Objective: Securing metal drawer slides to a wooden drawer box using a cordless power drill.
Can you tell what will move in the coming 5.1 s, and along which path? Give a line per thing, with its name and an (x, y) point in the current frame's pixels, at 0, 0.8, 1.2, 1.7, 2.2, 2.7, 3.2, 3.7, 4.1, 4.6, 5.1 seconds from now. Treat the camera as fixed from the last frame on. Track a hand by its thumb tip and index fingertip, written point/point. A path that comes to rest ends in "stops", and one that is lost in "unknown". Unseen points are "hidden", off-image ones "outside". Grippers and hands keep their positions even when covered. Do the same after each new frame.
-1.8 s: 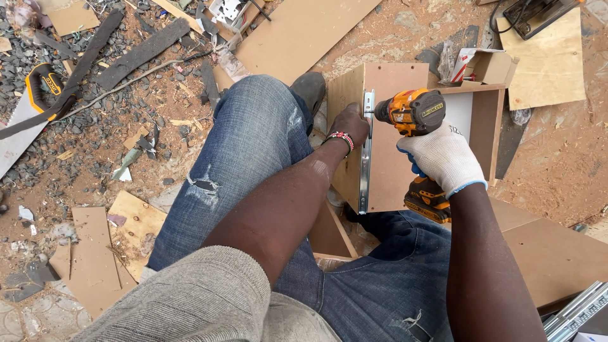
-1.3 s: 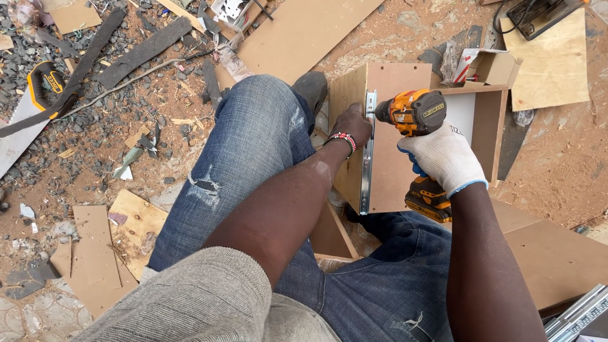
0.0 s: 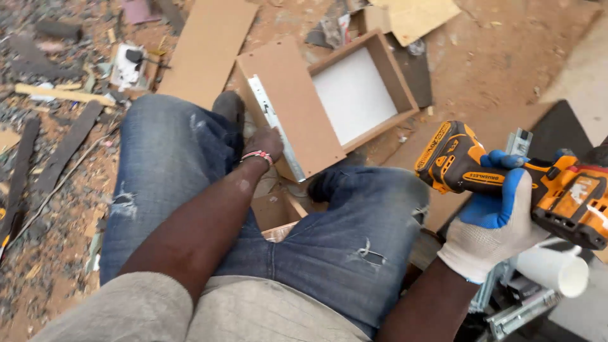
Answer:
orange cordless drill: (527, 185) (538, 242) (559, 242) (502, 214) stops
drawer box with plywood bottom: (290, 109) (284, 96) (290, 102) (292, 104) (303, 126) (221, 10) outside (206, 4) stops
drawer box with white bottom: (359, 93) (359, 93) (359, 93) (359, 93) (359, 93) (359, 93) (359, 93) (359, 93) (358, 95) (347, 29) (335, 71)
left hand: (275, 137)/(276, 139) (281, 161)/(277, 163) (294, 171)/(289, 180) (295, 102)/(296, 110) (276, 4)/(283, 13) outside outside outside outside outside (321, 35)/(332, 43)
right hand: (518, 172)/(561, 155) (523, 236)/(536, 231) (528, 240)/(549, 233) (403, 181)/(405, 168) (311, 109)/(318, 125) (282, 58)/(284, 72) (247, 38)/(255, 45) (264, 45)/(280, 43) (316, 132)/(323, 131) (357, 41)/(364, 54) (357, 76)/(365, 63)

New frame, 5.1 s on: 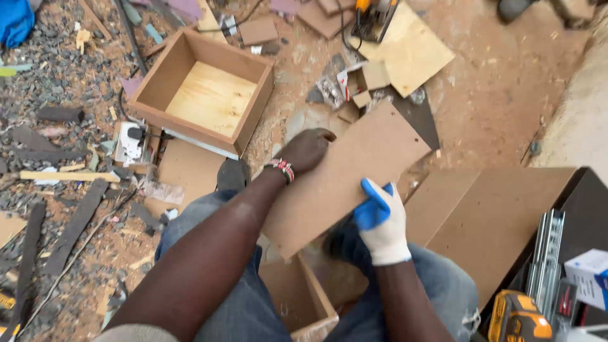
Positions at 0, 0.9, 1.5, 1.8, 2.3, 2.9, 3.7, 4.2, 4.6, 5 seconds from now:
drawer box with white bottom: (344, 179) (337, 206) (327, 221) (328, 238) stops
metal drawer slide rail: hidden hidden hidden hidden (510, 330) (507, 326) (516, 329) outside (517, 338) outside
left hand: (323, 139)/(334, 139) (298, 175)/(296, 179) (304, 191)/(314, 187) (300, 206)/(310, 203) (253, 196)/(264, 190) (253, 206)/(260, 202) (254, 208)/(261, 205) (259, 207)/(262, 206) (256, 209)/(262, 206) (258, 211)/(261, 210)
right hand: (369, 186)/(374, 168) (378, 198)/(361, 199) (362, 215)/(360, 214) (429, 303)/(414, 269) outside outside outside outside outside outside

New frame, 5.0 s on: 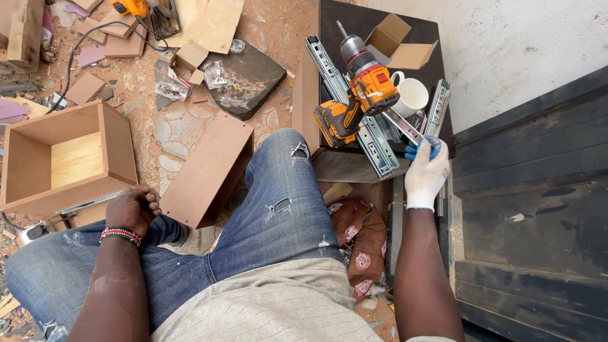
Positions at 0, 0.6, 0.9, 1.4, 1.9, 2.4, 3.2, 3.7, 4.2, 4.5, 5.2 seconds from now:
metal drawer slide rail: (399, 124) (480, 86) (191, 166) (197, 152) (210, 144) (204, 140) (200, 139) (202, 136) (198, 137) (194, 136) (190, 139)
left hand: (143, 188)/(144, 185) (134, 184)/(142, 184) (60, 180)/(87, 186) (175, 201)/(170, 203) (189, 187)/(186, 196) (184, 186)/(182, 186) (182, 187)/(182, 190) (182, 186)/(182, 191) (178, 191)/(177, 195) (171, 191)/(168, 197) (154, 188)/(155, 182)
right hand: (427, 143)/(423, 140) (497, 165)/(497, 151) (258, 136)/(247, 133) (231, 113)/(233, 115) (243, 111)/(244, 113) (239, 107)/(242, 110) (236, 105)/(240, 107) (236, 105)/(240, 111) (231, 110)/(234, 113) (225, 111)/(230, 113) (206, 84)/(215, 73)

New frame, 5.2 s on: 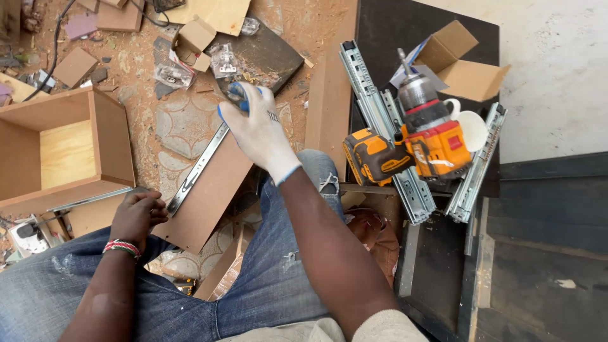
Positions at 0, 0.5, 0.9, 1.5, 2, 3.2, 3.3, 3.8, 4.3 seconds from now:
orange cordless drill: (415, 143) (415, 143) (378, 117) (227, 196) (176, 217) (165, 234) (166, 236) (188, 211) (258, 113)
metal drawer slide rail: (200, 163) (200, 163) (200, 163) (200, 163) (200, 163) (200, 163) (200, 163) (200, 163) (216, 155)
left hand: (156, 201)/(156, 193) (144, 204)/(150, 192) (131, 207)/(147, 205) (122, 214)/(134, 201) (93, 201)/(104, 206) (89, 208)/(95, 223) (90, 208)/(96, 224) (91, 194)/(127, 212) (199, 173)/(195, 167)
right hand: (220, 107)/(231, 89) (378, 179)/(416, 161) (357, 125)/(363, 115) (211, 195)/(207, 191) (173, 241)/(176, 226) (179, 245)/(170, 221) (179, 246)/(170, 223) (190, 228)/(194, 216) (252, 123)/(260, 126)

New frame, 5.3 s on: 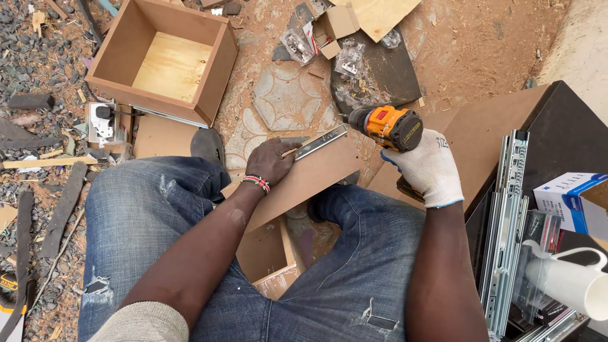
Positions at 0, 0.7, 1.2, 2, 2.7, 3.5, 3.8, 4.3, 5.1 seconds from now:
orange cordless drill: (393, 138) (406, 135) (417, 140) (413, 139) (409, 139) (379, 145) (371, 145) stops
metal drawer slide rail: (309, 149) (320, 144) (305, 151) (304, 150) (302, 152) (311, 144) stops
left hand: (294, 154)/(300, 145) (310, 146)/(314, 126) (330, 138)/(343, 130) (333, 136)/(342, 130) (324, 138)/(330, 124) (304, 148)/(312, 139) (305, 149)/(315, 138) stops
right hand: (383, 148)/(394, 150) (389, 144)/(396, 153) (396, 144)/(404, 153) (392, 146)/(402, 155) (388, 149)/(399, 157) (370, 163)/(381, 169) (365, 165)/(375, 171) (361, 164)/(370, 170) (361, 164)/(369, 170)

